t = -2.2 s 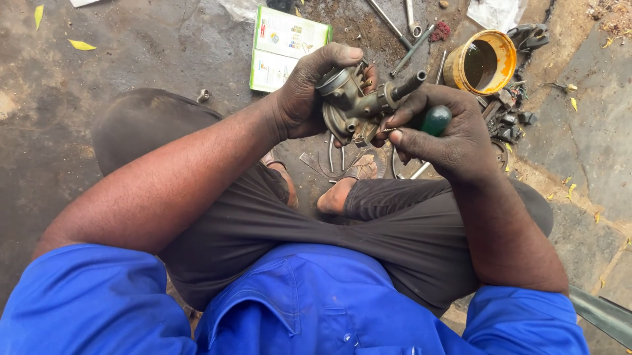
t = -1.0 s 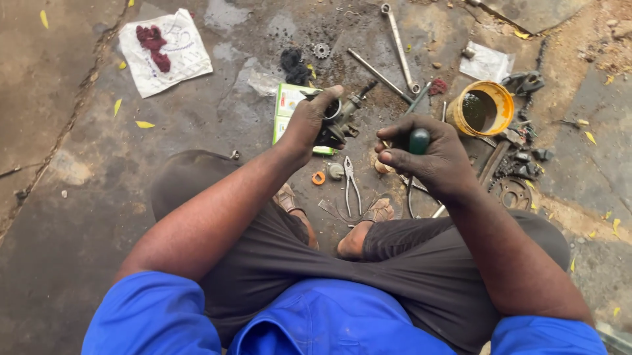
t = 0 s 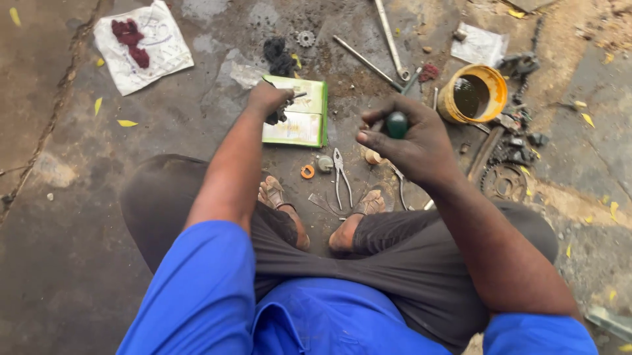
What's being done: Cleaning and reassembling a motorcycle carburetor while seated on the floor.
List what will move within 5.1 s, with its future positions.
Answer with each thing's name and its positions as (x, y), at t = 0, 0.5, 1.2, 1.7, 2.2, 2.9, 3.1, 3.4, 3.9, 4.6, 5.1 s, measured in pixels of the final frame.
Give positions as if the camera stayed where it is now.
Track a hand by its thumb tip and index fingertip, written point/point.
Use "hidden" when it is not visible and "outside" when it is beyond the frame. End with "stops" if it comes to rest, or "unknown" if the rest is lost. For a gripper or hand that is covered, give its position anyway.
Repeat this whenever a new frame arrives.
metal carburetor body: (278, 106) (277, 106) (286, 107) (283, 119) stops
small green-handled screwdriver: (396, 124) (382, 64) (381, 84) (413, 94) (410, 155) (350, 148) (339, 166) (353, 205) stops
small brass carburetor jet: hidden hidden hidden hidden (364, 110) hidden hidden hidden hidden hidden (398, 109)
beige plastic squeeze bottle: (371, 154) (371, 154) (371, 154) (371, 154) (371, 154) (371, 154) (371, 154) (371, 154) (373, 154) (410, 81) (505, 129)
left hand: (292, 95)/(284, 105) (286, 112)/(271, 99) (288, 110)/(268, 81) (379, 67)/(385, 73) (357, 104)/(360, 100) (343, 85)/(342, 82) (344, 83)/(343, 80) (350, 83)/(349, 81) (354, 85)/(352, 84) (365, 95)/(366, 92) (392, 111)/(398, 109)
right hand: (358, 139)/(365, 125) (356, 134)/(362, 121) (354, 133)/(359, 120) (373, 96)/(380, 89) (365, 115)/(370, 107) (346, 144)/(353, 142) (343, 166)/(345, 160) (358, 156)/(353, 153) (380, 154)/(388, 139) (431, 68)/(408, 79) (443, 99)/(454, 78)

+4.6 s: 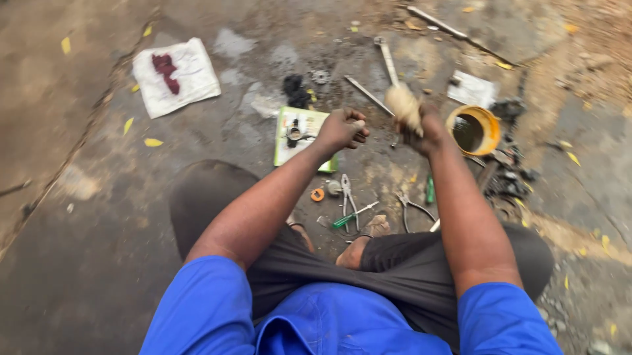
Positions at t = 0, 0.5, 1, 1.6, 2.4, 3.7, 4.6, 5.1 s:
beige plastic squeeze bottle: (404, 106) (461, 120) (447, 118) (443, 119) (441, 122) (439, 123) (438, 124) (408, 146)
left hand: (363, 122)/(364, 120) (388, 137)/(392, 135) (386, 137)/(382, 136) (390, 138)/(385, 136) (385, 137)/(386, 132) (390, 132)/(389, 133) (390, 135)/(389, 132) (383, 132)/(385, 133)
right hand: (421, 102)/(401, 110) (431, 124)/(440, 108) (407, 130)/(443, 107) (412, 130)/(440, 110) (412, 130)/(441, 113) (425, 125)/(437, 112) (422, 127)/(440, 112) (408, 136)/(402, 139)

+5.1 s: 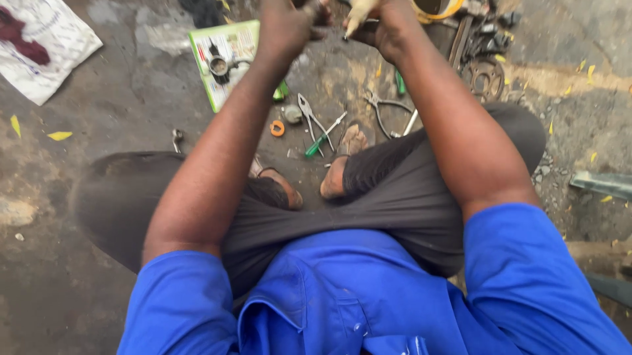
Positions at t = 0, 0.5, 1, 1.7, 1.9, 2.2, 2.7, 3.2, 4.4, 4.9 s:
small brass carburetor jet: outside (297, 1) (271, 4) hidden hidden hidden hidden hidden hidden hidden
beige plastic squeeze bottle: (360, 12) (328, 67) (309, 78) stops
left hand: (323, 1)/(326, 2) (252, 15)/(245, 18) (265, 11)/outside (268, 4)/outside (270, 2)/outside (272, 0)/outside (274, 4)/outside (270, 1)/outside outside outside
right hand: outside/(355, 2) (343, 74)/(339, 63) outside (280, 4)/(285, 15) (280, 3)/(284, 3) (297, 0)/(294, 16) outside/(284, 1) outside/(290, 5) outside outside

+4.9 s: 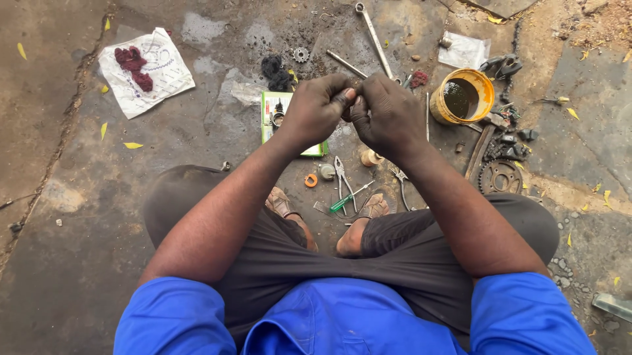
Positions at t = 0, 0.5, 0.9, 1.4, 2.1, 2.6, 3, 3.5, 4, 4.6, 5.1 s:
left hand: (353, 93)/(352, 97) (351, 95)/(348, 101) (349, 91)/(348, 98) (351, 92)/(346, 96) (355, 95)/(351, 92) (360, 99)/(357, 89) (364, 98)/(356, 91) (364, 96)/(356, 93) (363, 94)/(356, 92) (364, 96)/(361, 85) (361, 91)/(358, 82)
right hand: (357, 97)/(364, 95) (355, 100)/(362, 98) (359, 93)/(362, 92) (358, 94)/(362, 95) (360, 93)/(366, 96) (381, 84)/(377, 97) (374, 89)/(372, 97) (373, 93)/(375, 95) (372, 93)/(376, 91) (375, 89)/(382, 92) (363, 91)/(374, 85)

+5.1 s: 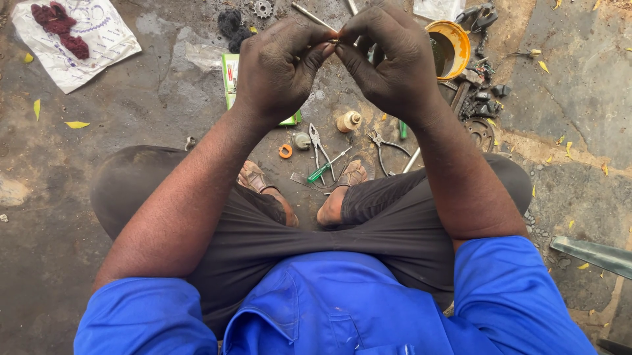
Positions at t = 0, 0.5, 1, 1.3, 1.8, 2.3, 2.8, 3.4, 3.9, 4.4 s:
small brass carburetor jet: (335, 40) (337, 37) (336, 43) (337, 47) (338, 50) (339, 52) stops
left hand: (333, 46)/(330, 35) (330, 42)/(325, 36) (336, 48)/(329, 42) (337, 50)/(330, 44) (338, 52)/(331, 47) (338, 54)/(330, 51) stops
right hand: (336, 47)/(348, 38) (366, 41)/(376, 33) (346, 43)/(350, 45) (349, 48)/(350, 44) (354, 50)/(352, 50) (351, 53)/(350, 48) (347, 52)/(351, 47) (348, 55)/(352, 52) (353, 52)/(353, 50) (353, 52)/(352, 51)

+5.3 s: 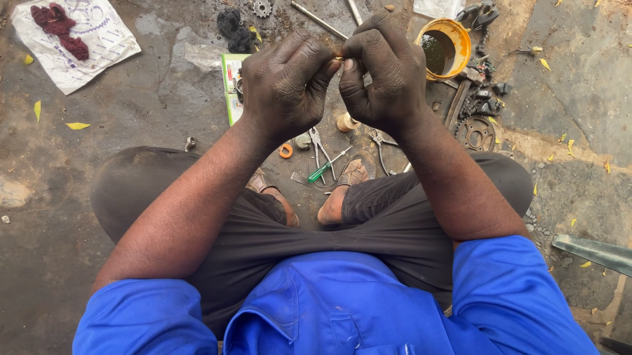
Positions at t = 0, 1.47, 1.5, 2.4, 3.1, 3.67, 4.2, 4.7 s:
small brass carburetor jet: (339, 59) (340, 61) (340, 61) (341, 65) (341, 64) (347, 64) (359, 96) (361, 99)
left hand: (342, 62)/(331, 58) (340, 62)/(329, 62) (341, 63)/(329, 63) (341, 63)/(330, 65) (342, 64)/(329, 66) (340, 62)/(329, 73) (353, 93)/(337, 106) (358, 97)/(338, 108)
right hand: (348, 56)/(351, 55) (345, 58)/(348, 56) (345, 58)/(348, 56) (350, 59)/(348, 59) (349, 61)/(347, 60) (388, 51)/(375, 52) (365, 98)/(367, 95) (366, 98)/(367, 96)

